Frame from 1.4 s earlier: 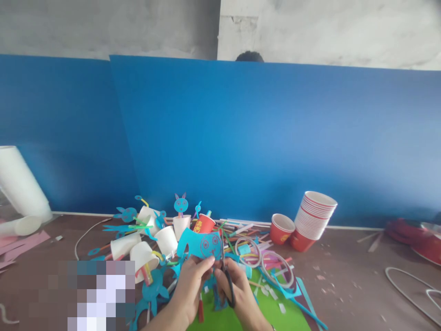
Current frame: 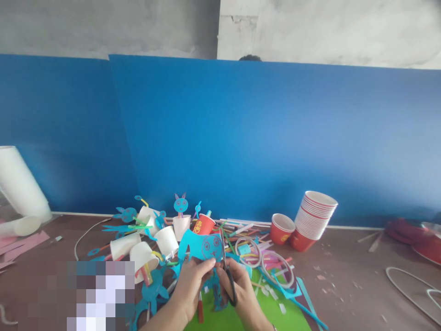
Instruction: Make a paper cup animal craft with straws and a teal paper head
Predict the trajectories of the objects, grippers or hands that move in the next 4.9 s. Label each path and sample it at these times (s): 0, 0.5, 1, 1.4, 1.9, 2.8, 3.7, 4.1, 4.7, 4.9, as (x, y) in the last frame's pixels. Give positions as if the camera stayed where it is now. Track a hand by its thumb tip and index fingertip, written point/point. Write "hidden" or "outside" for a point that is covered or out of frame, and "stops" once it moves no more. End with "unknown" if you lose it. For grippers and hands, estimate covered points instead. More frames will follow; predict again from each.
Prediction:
left hand: (219, 258)/(216, 256) (216, 253)/(214, 260) (219, 255)/(217, 265) (218, 254)/(216, 263) (218, 253)/(216, 258) (217, 252)/(215, 261) (215, 250)/(212, 256) stops
right hand: (215, 268)/(218, 274) (213, 273)/(216, 277) (214, 273)/(216, 279) (213, 274)/(217, 278) (214, 272)/(217, 278) (213, 274)/(216, 276) stops

